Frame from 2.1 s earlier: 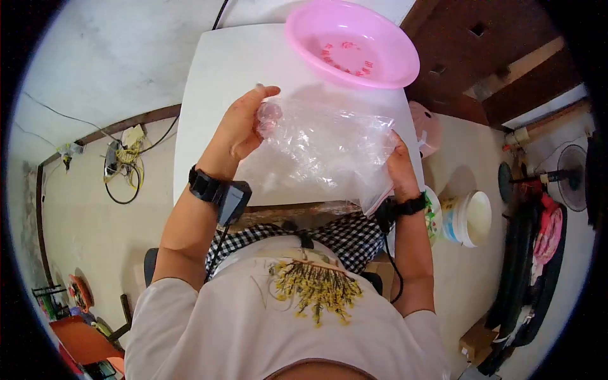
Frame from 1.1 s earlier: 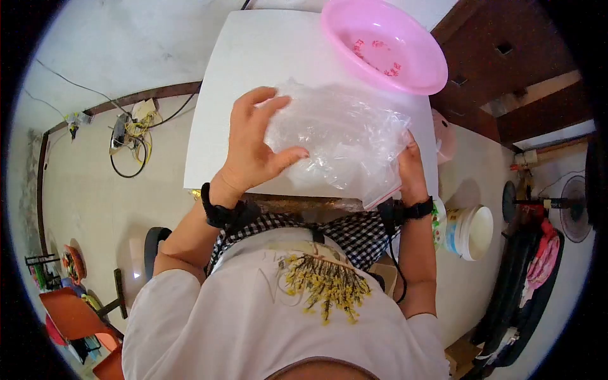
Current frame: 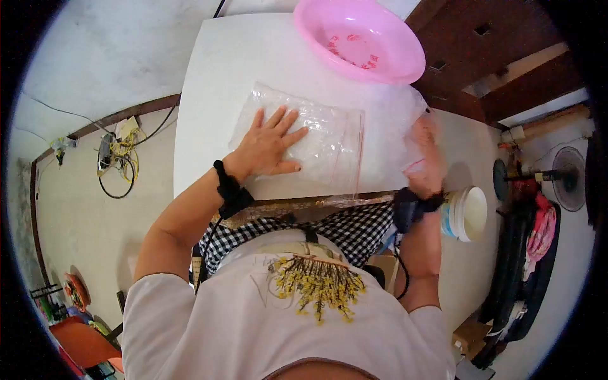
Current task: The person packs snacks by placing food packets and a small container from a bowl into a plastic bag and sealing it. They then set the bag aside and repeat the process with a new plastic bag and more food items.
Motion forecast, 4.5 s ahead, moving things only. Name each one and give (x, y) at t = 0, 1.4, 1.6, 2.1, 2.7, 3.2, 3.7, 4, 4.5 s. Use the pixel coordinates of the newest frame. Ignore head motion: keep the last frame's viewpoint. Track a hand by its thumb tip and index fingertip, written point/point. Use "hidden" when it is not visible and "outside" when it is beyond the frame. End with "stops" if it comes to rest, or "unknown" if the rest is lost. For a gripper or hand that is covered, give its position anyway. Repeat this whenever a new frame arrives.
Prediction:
clear zip bag with red seal: (399, 138) (299, 129) (304, 127) (297, 113) (303, 130) (292, 137) (292, 140) (291, 139) (302, 138)
left hand: (296, 166)/(303, 128) (263, 83)/(271, 81) (259, 108)/(264, 107) (243, 100)/(249, 103) (256, 92)/(258, 97) (242, 102)/(241, 110) (248, 99)/(241, 104) (252, 102)/(245, 109) (262, 103)/(253, 107)
right hand: (406, 128)/(400, 111) (334, 131)/(332, 134) (334, 134)/(335, 137) (340, 135)/(332, 127) (355, 118)/(352, 127) (356, 127)/(350, 132) (335, 148)/(350, 140) (332, 146)/(345, 133) (345, 145)/(361, 132)

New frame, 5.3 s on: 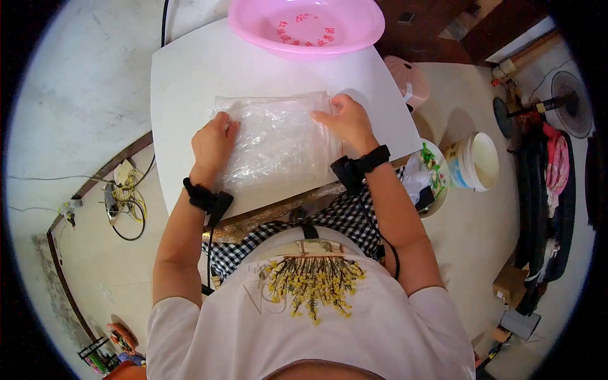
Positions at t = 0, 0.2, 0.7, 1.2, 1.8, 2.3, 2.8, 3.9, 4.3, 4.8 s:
clear zip bag with red seal: (275, 141) (276, 141) (277, 141) (279, 139) (260, 138) (266, 138) (260, 140) (290, 138) (292, 138) (286, 138)
left hand: (234, 123)/(226, 123) (236, 124)/(227, 124) (236, 124)/(227, 124) (235, 122)/(226, 121) (215, 113)/(209, 116) (224, 121)/(214, 120) (214, 119)/(209, 119) (241, 119)/(233, 118) (298, 157)/(301, 114) unknown
right hand: (316, 115)/(335, 106) (314, 114)/(327, 103) (315, 111)/(323, 106) (306, 134)/(320, 107) (290, 135)/(296, 123) (299, 131)/(313, 120) (289, 130)/(293, 129) (332, 123)/(338, 121) (336, 126)/(342, 106) (304, 173)/(312, 130)

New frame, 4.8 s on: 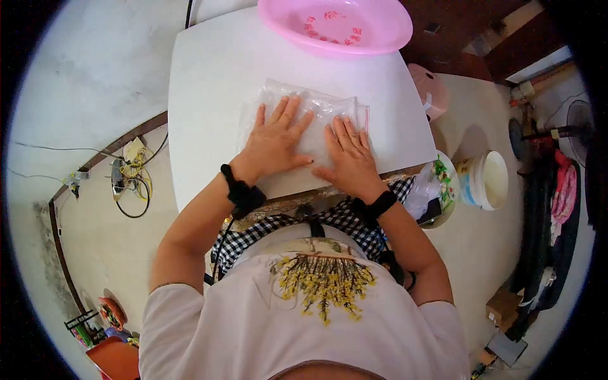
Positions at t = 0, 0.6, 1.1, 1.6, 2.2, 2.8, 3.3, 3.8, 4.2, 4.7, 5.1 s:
clear zip bag with red seal: (304, 133) (303, 131) (308, 131) (314, 135) (312, 139) (301, 141) (297, 142) (293, 143) (288, 146) (282, 146) (275, 147)
clear zip bags with red seals: (307, 138) (307, 138) (321, 133) (324, 137) (328, 139) (325, 127) (315, 133) (310, 132) (307, 131) (303, 118) (289, 129)
right hand: (318, 170)/(331, 127) (316, 169)/(329, 128) (373, 122)/(376, 110) (368, 114)/(369, 112) (354, 126)/(363, 110) (367, 120)/(368, 116) (360, 115)/(364, 111) (358, 112)/(362, 111) (361, 111)/(364, 108) (350, 104)/(349, 87) (325, 114)/(320, 82)

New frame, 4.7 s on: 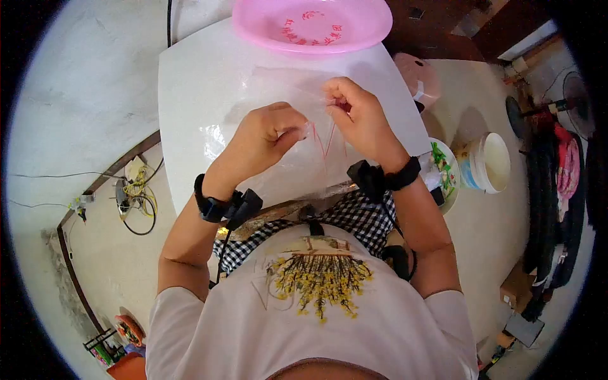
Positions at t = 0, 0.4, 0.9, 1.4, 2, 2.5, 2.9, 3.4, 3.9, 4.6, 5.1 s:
clear zip bag with red seal: (266, 157) (258, 159) (229, 197) (210, 223) (264, 163) (255, 153) (275, 128) (287, 141) (292, 143) (290, 137) (293, 141)
clear zip bags with red seals: (280, 128) (265, 142) (284, 130) (261, 139) (259, 159) (251, 155) (272, 132) (286, 144) (290, 146) (288, 138) (293, 142)
left hand: (298, 137)/(301, 131) (286, 133)/(287, 123) (219, 179)/(222, 179) (213, 208)/(215, 204) (262, 126)/(264, 119) (269, 110)/(265, 95) (226, 140)/(211, 90) (228, 120)/(226, 94) (289, 175)/(291, 134) (290, 175)/(291, 135) (293, 177)/(296, 132)
right hand: (329, 106)/(326, 90) (303, 121)/(294, 90) (336, 108)/(335, 96) (310, 106)/(315, 102) (273, 109)/(268, 97) (279, 122)/(284, 107) (329, 83)/(328, 87) (337, 114)/(338, 123) (330, 129)/(339, 106) (311, 164)/(320, 119) (311, 164)/(321, 118)

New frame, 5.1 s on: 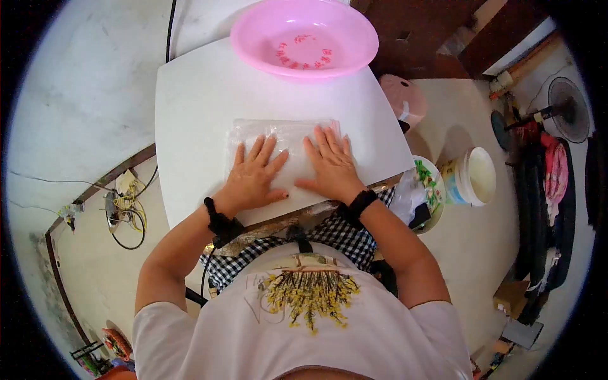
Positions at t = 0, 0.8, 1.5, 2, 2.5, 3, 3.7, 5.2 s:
clear zip bag with red seal: (283, 160) (283, 160) (280, 157) (246, 137) (239, 132) stops
clear zip bags with red seals: (283, 161) (283, 161) (279, 160) (246, 139) (241, 134) stops
left hand: (283, 195)/(287, 152) (284, 195)/(284, 153) (284, 195)/(288, 186) (248, 169)/(250, 161) (239, 159)/(239, 155) (245, 157)/(245, 151) (226, 161)/(223, 132) (380, 180)/(383, 146)
right hand: (300, 182)/(310, 138) (329, 119)/(337, 102) (327, 196)/(314, 181) (294, 153)/(284, 130) (326, 67)/(318, 59) (324, 89)/(316, 78) (278, 176)/(274, 134) (463, 172)/(458, 160)

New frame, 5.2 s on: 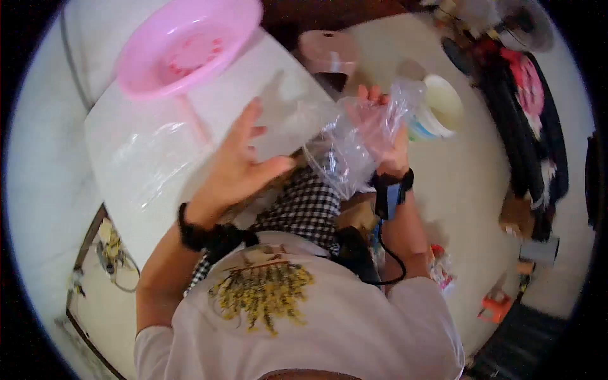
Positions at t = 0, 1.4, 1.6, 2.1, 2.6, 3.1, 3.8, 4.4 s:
clear zip bag with red seal: (359, 133) (168, 222) (171, 222) (177, 217) (172, 214) (181, 214) (179, 212) (177, 210)
left hand: (275, 152)/(267, 112) (112, 242)/(143, 209) (126, 257)/(138, 224) (155, 243)/(153, 235) (142, 241)/(132, 230) (164, 254)/(156, 240) (170, 254)/(154, 235) (185, 235)/(159, 207)
right hand: (396, 105)/(385, 92) (228, 220)/(213, 212) (230, 233)/(214, 217) (208, 199)/(205, 178) (204, 181)/(202, 153) (213, 189)/(209, 149) (219, 229)/(197, 190) (214, 230)/(192, 184)

